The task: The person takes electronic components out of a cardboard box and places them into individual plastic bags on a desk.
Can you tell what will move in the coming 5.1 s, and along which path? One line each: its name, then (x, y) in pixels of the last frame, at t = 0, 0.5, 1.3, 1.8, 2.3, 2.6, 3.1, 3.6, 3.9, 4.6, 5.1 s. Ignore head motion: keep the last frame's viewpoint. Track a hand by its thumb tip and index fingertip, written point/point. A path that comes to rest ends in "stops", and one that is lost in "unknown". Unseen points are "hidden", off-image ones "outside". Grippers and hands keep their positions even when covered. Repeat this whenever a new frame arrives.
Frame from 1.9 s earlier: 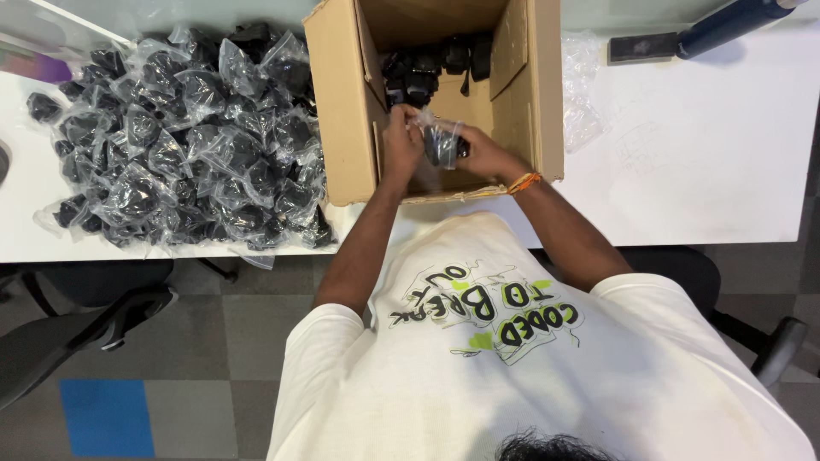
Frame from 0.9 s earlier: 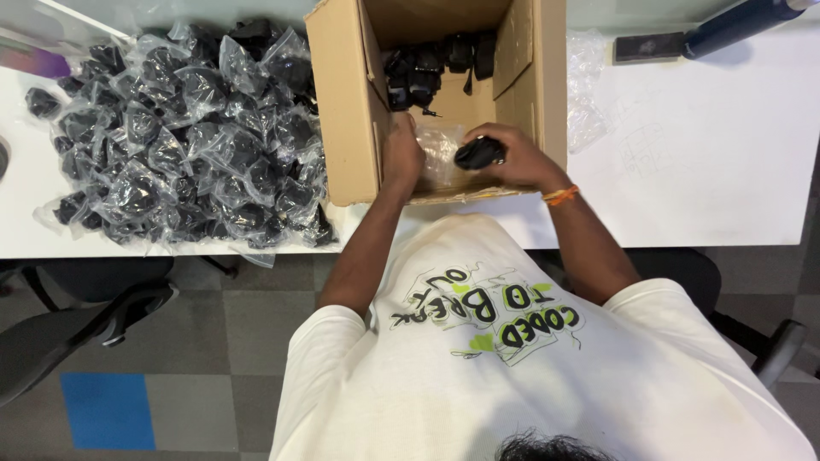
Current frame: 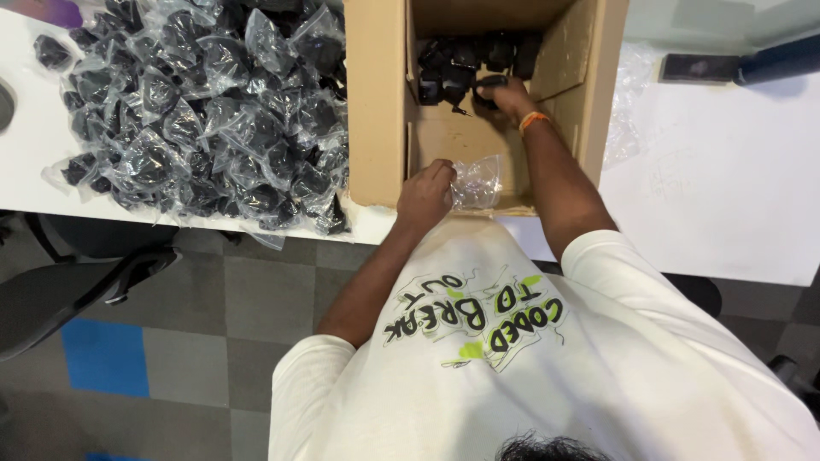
clear plastic bag: (475, 183) (479, 181) (479, 179) (479, 179) (477, 179) (477, 181) (479, 183) (481, 185) (483, 188) (638, 128) hidden
right hand: (479, 90)/(480, 84) (473, 76)/(481, 80) (473, 101)/(474, 98) (465, 126)/(463, 120) (467, 111)/(473, 117) (469, 116)/(479, 125) (513, 92)/(515, 95) (504, 42)/(499, 46) (488, 111)/(482, 101) (648, 127)/(669, 124) (621, 96)/(634, 86)

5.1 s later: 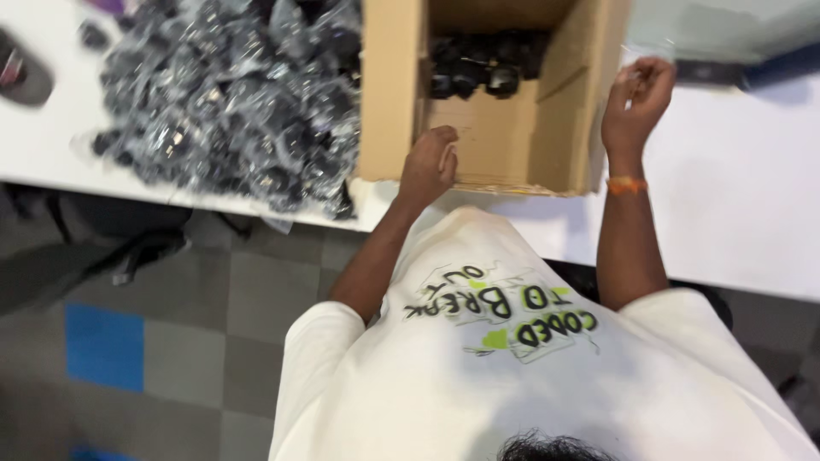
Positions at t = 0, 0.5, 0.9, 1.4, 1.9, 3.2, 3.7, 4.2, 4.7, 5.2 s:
black rolled strap mount: hidden (260, 165) (260, 165) (263, 156) (358, 91) (491, 145) (484, 127) (490, 142) (489, 119) (494, 120)
clear plastic bag: hidden (263, 163) (263, 163) (265, 155) (351, 94) (495, 143) (488, 127) (494, 136) (509, 122) (500, 120)
left hand: (451, 150)/(454, 137) (291, 177)/(276, 171) (295, 158)/(273, 157) (292, 160)/(286, 159) (373, 105)/(360, 92) (488, 141)/(479, 137) (458, 118)/(455, 115) (477, 128)/(473, 126) (486, 128)/(479, 97) (470, 115)/(470, 102)
right hand: (621, 77)/(633, 68) (481, 152)/(483, 144) (488, 161)/(489, 151) (484, 158)/(487, 150) (493, 144)/(496, 140) (495, 135)/(499, 126) (506, 137)/(511, 130) (494, 149)/(483, 136) (512, 129)/(512, 111) (503, 127)/(499, 122)

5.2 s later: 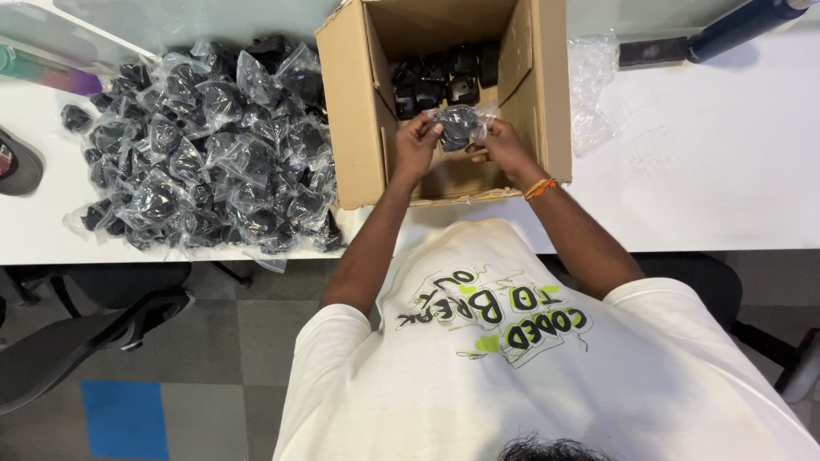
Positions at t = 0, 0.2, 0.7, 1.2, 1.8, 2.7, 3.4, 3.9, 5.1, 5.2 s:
black rolled strap mount: (457, 128) (454, 134) (458, 133) (469, 130) (481, 95) (415, 72) (410, 81) stops
clear plastic bag: (460, 127) (458, 133) (457, 131) (446, 128) (445, 171) (451, 161) (458, 165) (618, 85) hidden hidden
left hand: (441, 128)/(439, 116) (437, 124)/(438, 119) (436, 124)/(434, 123) (425, 121)/(420, 119) (430, 169)/(429, 161) (439, 165)/(437, 156) (439, 159)/(438, 151) (450, 165)/(439, 141) (316, 189)/(302, 178) (315, 182)/(302, 167)
right hand: (474, 133)/(469, 129) (467, 143)/(465, 134) (474, 129)/(463, 137) (471, 134)/(469, 133) (478, 98)/(481, 90) (416, 84)/(425, 52) (465, 147)/(461, 144) (621, 108)/(642, 110) (434, 203)/(432, 187) (433, 200)/(435, 187)

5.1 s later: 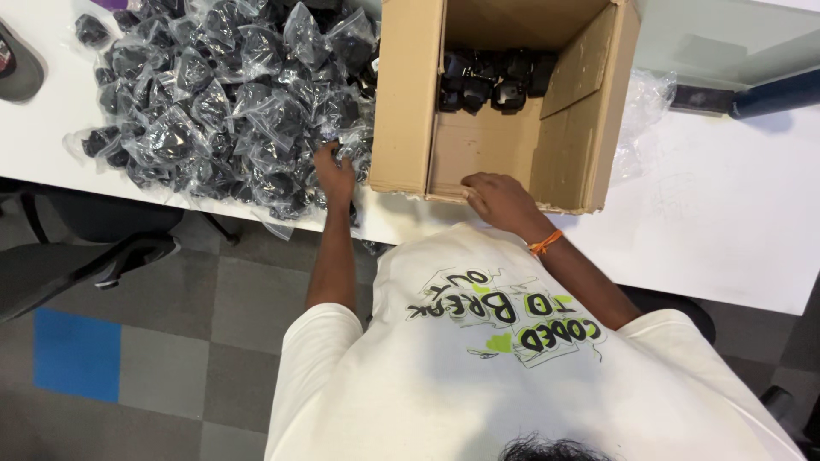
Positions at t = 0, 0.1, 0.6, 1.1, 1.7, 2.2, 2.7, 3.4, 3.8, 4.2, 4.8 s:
black rolled strap mount: hidden hidden (375, 121) (379, 120) (492, 163) (521, 144) (505, 140) (511, 166) (503, 170) stops
clear plastic bag: hidden hidden (375, 121) (377, 119) (487, 168) (522, 145) (510, 143) (519, 155) (509, 159) (505, 160) (500, 165)
left hand: (344, 156)/(333, 142) (345, 149)/(336, 130) (355, 127)/(360, 104) (357, 118)/(361, 106) (460, 168)/(468, 168) (511, 158)/(502, 117) (502, 145)/(494, 126) (517, 160)/(514, 149) (507, 160)/(511, 157) (506, 163)/(507, 157) (510, 177)/(506, 168)
right hand: (466, 196)/(466, 179) (465, 193)/(469, 180) (487, 176)/(493, 165) (485, 175)/(489, 172) (510, 166)/(501, 145) (516, 165)/(558, 118) (522, 154)/(531, 144) (514, 155)/(515, 155) (514, 165)/(524, 156) (509, 158)/(517, 147) (508, 161)/(508, 159)

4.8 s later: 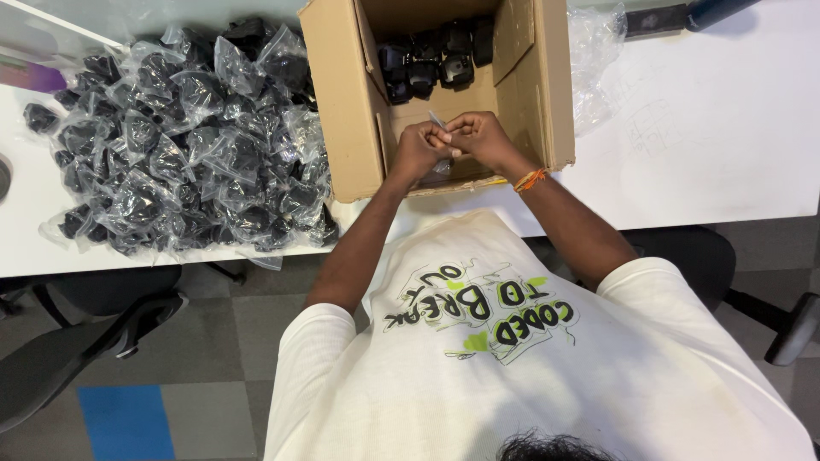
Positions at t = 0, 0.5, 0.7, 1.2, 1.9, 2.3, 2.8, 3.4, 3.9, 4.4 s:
black rolled strap mount: (441, 149) (441, 133) (441, 133) (441, 133) (445, 132) (444, 133) (445, 135) (444, 138) (441, 125) (440, 107)
clear plastic bag: (441, 142) (444, 133) (443, 133) (443, 133) (447, 132) (445, 132) (444, 135) (444, 138) (441, 127) (451, 118)
left hand: (454, 152)/(448, 143) (451, 139)/(453, 132) (449, 139)/(452, 130) (450, 142)/(449, 134) (447, 139)/(447, 137) (449, 131)/(448, 139) (446, 134)/(447, 139) (440, 140)/(428, 146) (426, 130)/(420, 129) (438, 126)/(435, 119)
right hand: (446, 137)/(446, 135) (454, 128)/(455, 123) (454, 130)/(455, 122) (452, 133)/(452, 122) (454, 129)/(461, 123) (451, 136)/(456, 132) (451, 137)/(454, 134) (455, 135)/(465, 129) (469, 128)/(454, 129) (461, 121)/(456, 105)

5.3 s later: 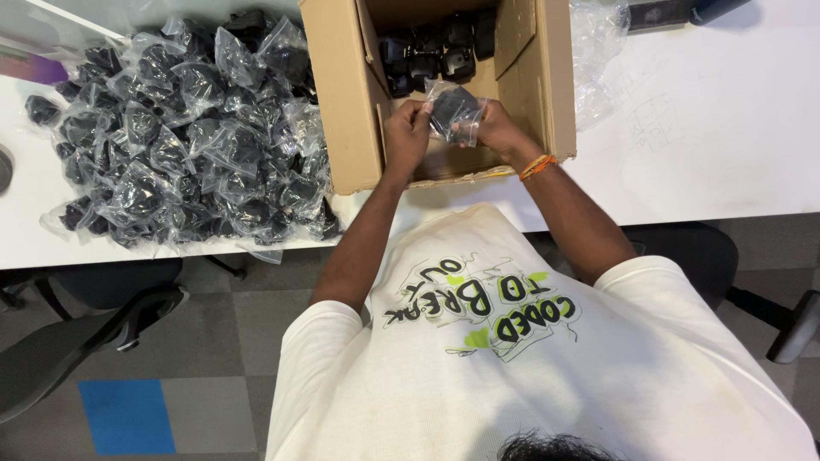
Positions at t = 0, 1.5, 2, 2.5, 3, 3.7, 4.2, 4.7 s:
black rolled strap mount: (455, 113) (463, 66) (431, 36) stops
clear plastic bag: (454, 113) (433, 137) (432, 135) (448, 125) (626, 45) hidden hidden hidden
left hand: (430, 105)/(431, 108) (421, 133)/(412, 136) (421, 130)/(413, 134) (426, 114)/(422, 106) (416, 113)/(413, 97) (418, 113)/(419, 102) (410, 104)/(409, 96) (301, 140)/(289, 126)
right hand: (453, 125)/(455, 113) (468, 83)/(471, 68) (461, 27)/outside (461, 118)/(464, 103) (656, 55)/(671, 35) (609, 42)/(635, 19) (459, 96)/(458, 88) (436, 135)/(434, 127)

